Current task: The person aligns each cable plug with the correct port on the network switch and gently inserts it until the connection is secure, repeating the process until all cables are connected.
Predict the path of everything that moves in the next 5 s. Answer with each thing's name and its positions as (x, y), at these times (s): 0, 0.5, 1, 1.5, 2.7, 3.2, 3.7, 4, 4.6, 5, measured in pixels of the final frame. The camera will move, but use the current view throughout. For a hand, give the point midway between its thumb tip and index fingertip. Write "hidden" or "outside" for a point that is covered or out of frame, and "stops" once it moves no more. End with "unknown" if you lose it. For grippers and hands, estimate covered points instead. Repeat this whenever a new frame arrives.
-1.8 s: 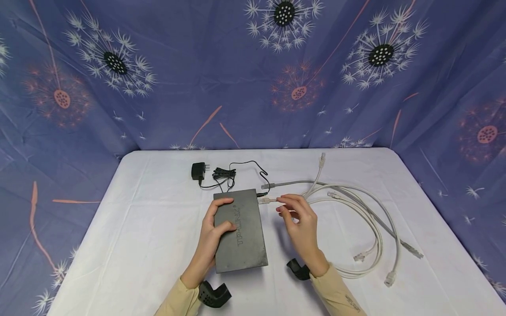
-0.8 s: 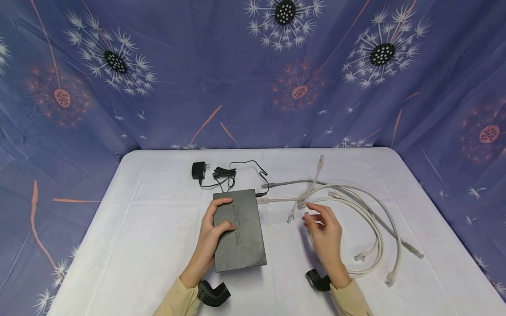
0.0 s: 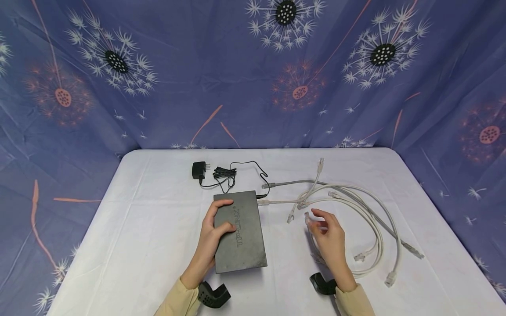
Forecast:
white ethernet cable: (379, 235) (379, 235) (379, 234) (380, 235) (379, 232) (379, 230) (388, 222) (390, 219) (388, 207) (385, 201)
right hand: (316, 218) (315, 223) (316, 225) (319, 220) (313, 213) (305, 214) (296, 216) (292, 216) (287, 218) (282, 218)

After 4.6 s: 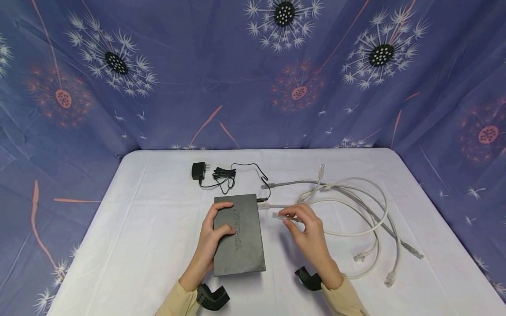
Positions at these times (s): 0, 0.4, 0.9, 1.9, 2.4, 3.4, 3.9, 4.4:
white ethernet cable: (387, 206) (383, 201) (377, 194) (369, 188) (368, 186) (369, 193) stops
right hand: (286, 218) (282, 218) (277, 219) stops

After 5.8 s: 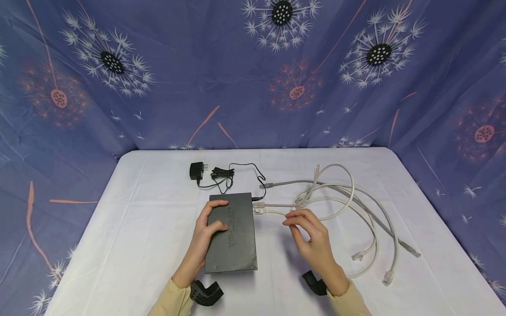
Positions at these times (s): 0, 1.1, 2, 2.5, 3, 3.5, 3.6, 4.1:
right hand: (292, 226) (323, 242) (330, 260) (326, 265) (325, 268) (331, 264) (333, 263) (331, 257)

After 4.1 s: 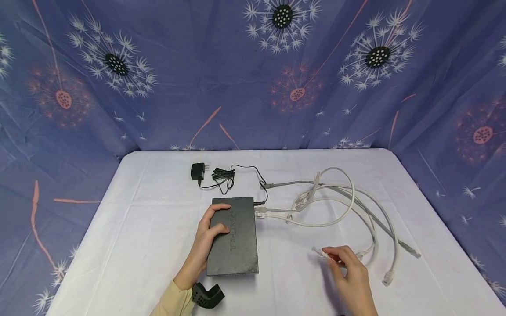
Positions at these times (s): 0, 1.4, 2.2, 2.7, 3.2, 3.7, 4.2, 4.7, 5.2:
dark gray network switch: (233, 235) (234, 237) (234, 239) (236, 240) (238, 242) (240, 244) stops
white ethernet cable: (376, 240) (375, 234) (374, 231) (360, 231) (356, 230) (353, 229) stops
left hand: (233, 218) (234, 219) (235, 220) (237, 222) (240, 224) stops
right hand: (332, 256) (316, 251) (305, 246) (297, 243) (290, 242) (284, 237) (282, 236) stops

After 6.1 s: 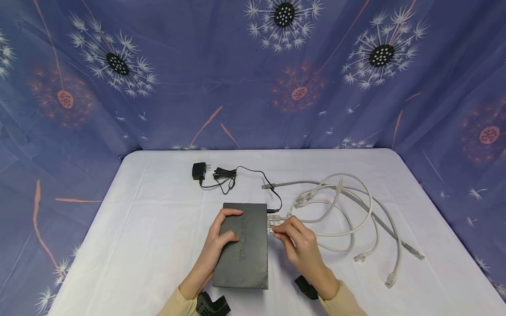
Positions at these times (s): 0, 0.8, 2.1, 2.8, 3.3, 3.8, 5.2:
right hand: (278, 233) (282, 230) (296, 205) (295, 206) (295, 207) (294, 210) (302, 203)

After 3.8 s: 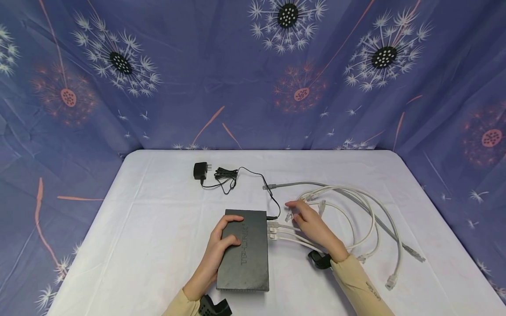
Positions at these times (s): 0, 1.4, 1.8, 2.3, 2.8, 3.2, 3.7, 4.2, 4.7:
right hand: (295, 211) (303, 203) (307, 200) (315, 199) (324, 198) (321, 203) (305, 213) (295, 220) (289, 224)

